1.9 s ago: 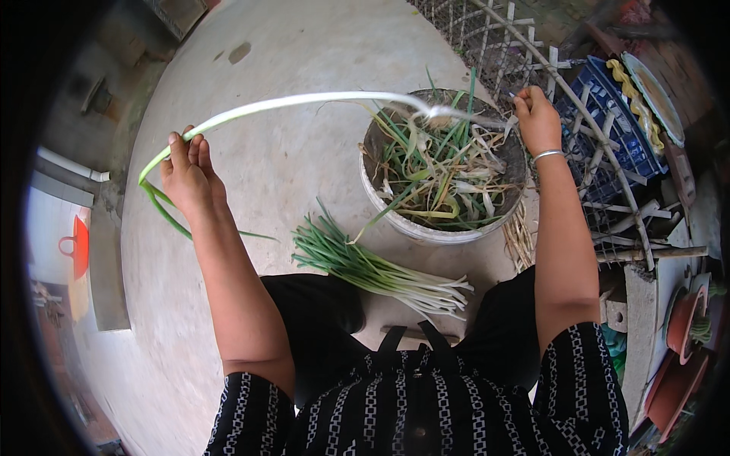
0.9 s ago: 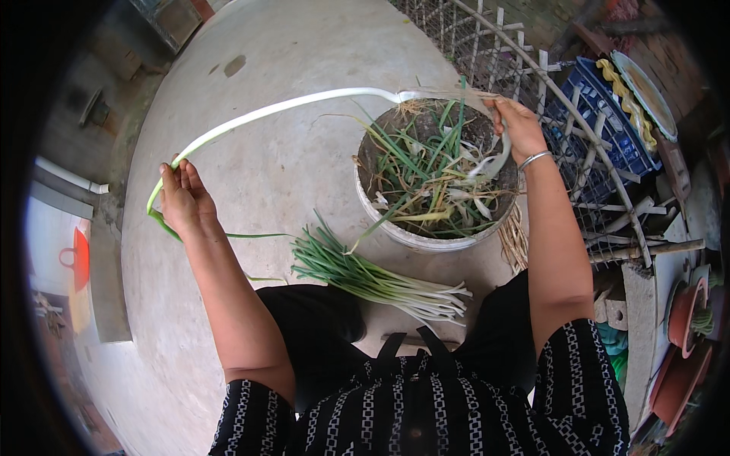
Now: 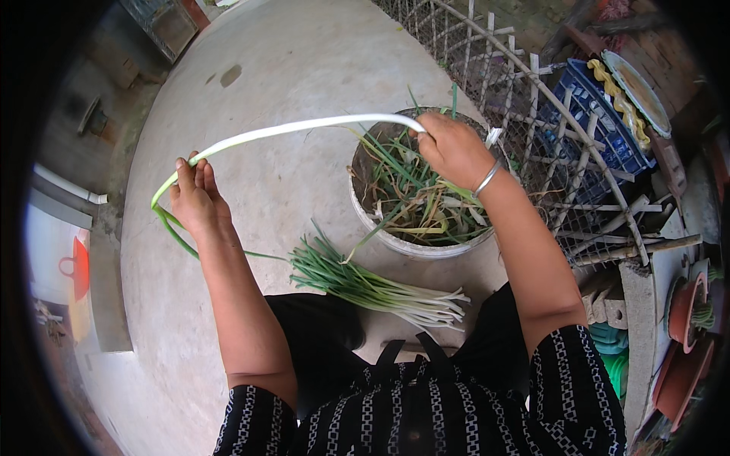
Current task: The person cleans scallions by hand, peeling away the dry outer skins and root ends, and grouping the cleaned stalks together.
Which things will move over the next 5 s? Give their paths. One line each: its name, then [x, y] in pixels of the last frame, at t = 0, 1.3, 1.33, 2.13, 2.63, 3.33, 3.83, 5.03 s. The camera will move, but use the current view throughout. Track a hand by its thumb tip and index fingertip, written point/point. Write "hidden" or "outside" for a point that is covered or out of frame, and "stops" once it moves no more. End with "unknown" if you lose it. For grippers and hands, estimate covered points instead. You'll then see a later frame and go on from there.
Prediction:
long scallion with thick white stalk: [240, 139] [353, 109] [356, 108] [299, 102] [176, 204] [210, 205] [176, 160] [377, 296]
left hand: [179, 161]/[187, 163] [381, 189]/[384, 194] [385, 203]/[387, 204] [293, 127]/[305, 123] [136, 191]/[146, 175] [179, 200]/[182, 191] [184, 165]/[179, 152] [383, 290]/[388, 276]
right hand: [420, 135]/[426, 132] [429, 83]/[406, 90] [431, 83]/[409, 89] [348, 166]/[339, 136] [342, 239]/[349, 252] [438, 121]/[429, 141] [509, 102]/[507, 76] [513, 263]/[516, 267]

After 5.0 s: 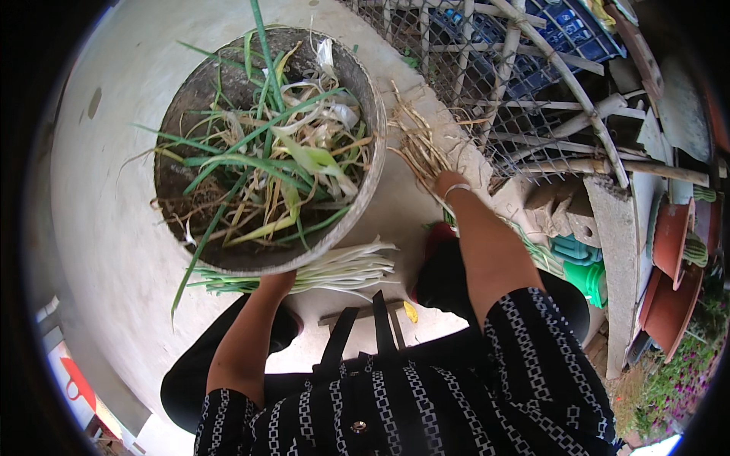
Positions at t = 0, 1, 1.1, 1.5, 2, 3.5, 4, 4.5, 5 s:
slender scallion with two long leaves: hidden hidden hidden [51, 189] [75, 163] [80, 202] [82, 191] [77, 194] [77, 195]

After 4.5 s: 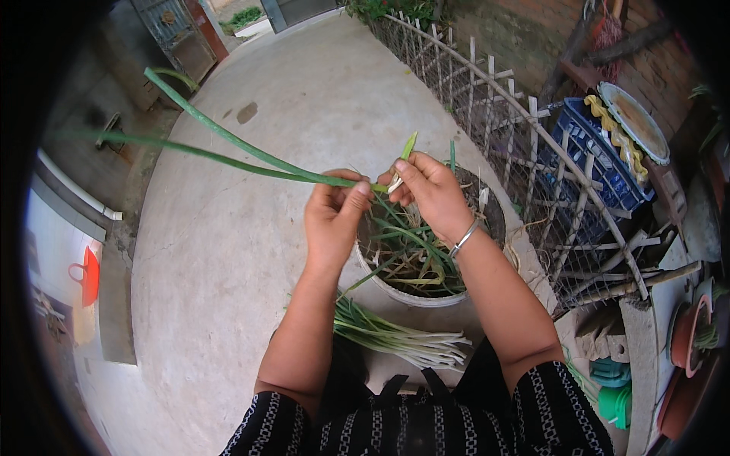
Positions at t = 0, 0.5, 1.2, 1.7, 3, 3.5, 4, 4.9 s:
slender scallion with two long leaves: [359, 185] [355, 184] [357, 187] [348, 184] [217, 212] [210, 178] [234, 172] [249, 178]
left hand: [365, 184]/[359, 180] [372, 188]/[376, 185] [373, 189]/[380, 188] [363, 185]/[370, 184] [161, 224]/[170, 219] [147, 215]/[157, 205] [175, 201]/[189, 192] [210, 203]/[220, 197]
right hand: [401, 163]/[395, 177] [401, 165]/[395, 185] [387, 181]/[394, 185] [383, 186]/[397, 191] [516, 183]/[523, 186] [457, 204]/[460, 191] [409, 221]/[400, 210] [512, 132]/[499, 135]

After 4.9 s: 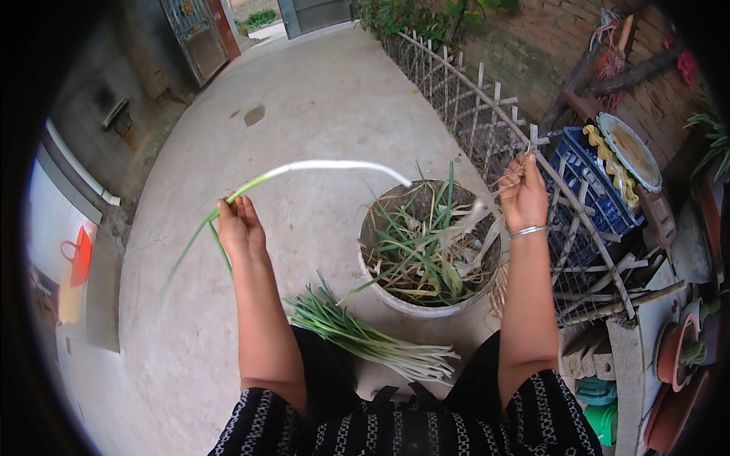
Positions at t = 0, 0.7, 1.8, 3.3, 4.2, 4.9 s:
slender scallion with two long leaves: [265, 177] [313, 214] [250, 180] [388, 342] hidden hidden
scallion with bent green leaves: hidden hidden hidden hidden [584, 166] [330, 184]
left hand: [224, 196]/[235, 191] [322, 188]/[342, 173] [236, 172]/[264, 172] [388, 360]/[393, 350] [476, 338]/[482, 330] [326, 172]/[335, 171]
right hand: [516, 158]/[504, 160] [396, 211]/[405, 172] [347, 289]/[331, 292] [525, 294]/[527, 298] [600, 148]/[596, 139] [423, 196]/[417, 194]

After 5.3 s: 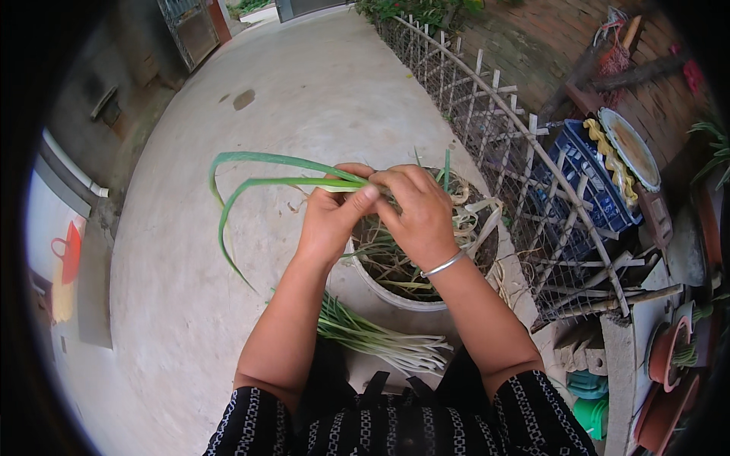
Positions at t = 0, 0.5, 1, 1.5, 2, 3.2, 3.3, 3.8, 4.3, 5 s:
scallion with bent green leaves: [348, 185] [346, 181] [344, 176] [234, 158] [326, 181] [318, 181] [303, 176] [243, 176] [233, 179] [246, 170]
left hand: [370, 186]/[367, 169] [361, 189]/[364, 175] [347, 177]/[350, 168] [200, 168]/[206, 154] [334, 185]/[335, 172] [330, 180]/[334, 173] [300, 170]/[306, 164] [214, 172]/[218, 170] [207, 175]/[211, 173] [222, 167]/[227, 166]
right hand: [378, 195]/[382, 176] [378, 194]/[381, 184] [406, 196]/[411, 187] [502, 210]/[501, 204] [374, 222]/[378, 202] [476, 154]/[462, 163] [478, 158]/[467, 169] [503, 176]/[494, 184] [512, 182]/[507, 187] [399, 220]/[403, 198]

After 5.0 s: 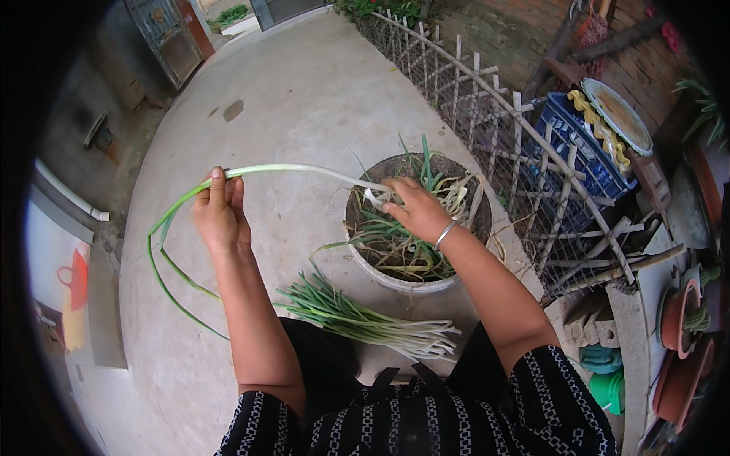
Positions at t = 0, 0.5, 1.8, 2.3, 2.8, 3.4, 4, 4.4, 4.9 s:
scallion with bent green leaves: [237, 172] [242, 179] [371, 219] [344, 210] [222, 209] [359, 326] hidden hidden hidden
scallion with dry brown skin and roots: hidden hidden hidden hidden hidden hidden [509, 267] [527, 260] [542, 58]
left hand: [214, 171]/[220, 170] [213, 180]/[222, 183] [355, 237]/[359, 223] [324, 222]/[327, 213] [225, 210]/[233, 206] [353, 320]/[358, 323] [339, 291]/[342, 294] [323, 276]/[323, 276] [283, 171]/[289, 161]
right hand: [389, 205]/[391, 184] [407, 190]/[399, 201] [503, 128]/[491, 123] [481, 146]/[476, 145] [460, 208]/[456, 187] [532, 234]/[532, 234] [504, 260]/[506, 260] [527, 243]/[529, 245] [627, 70]/[620, 63]

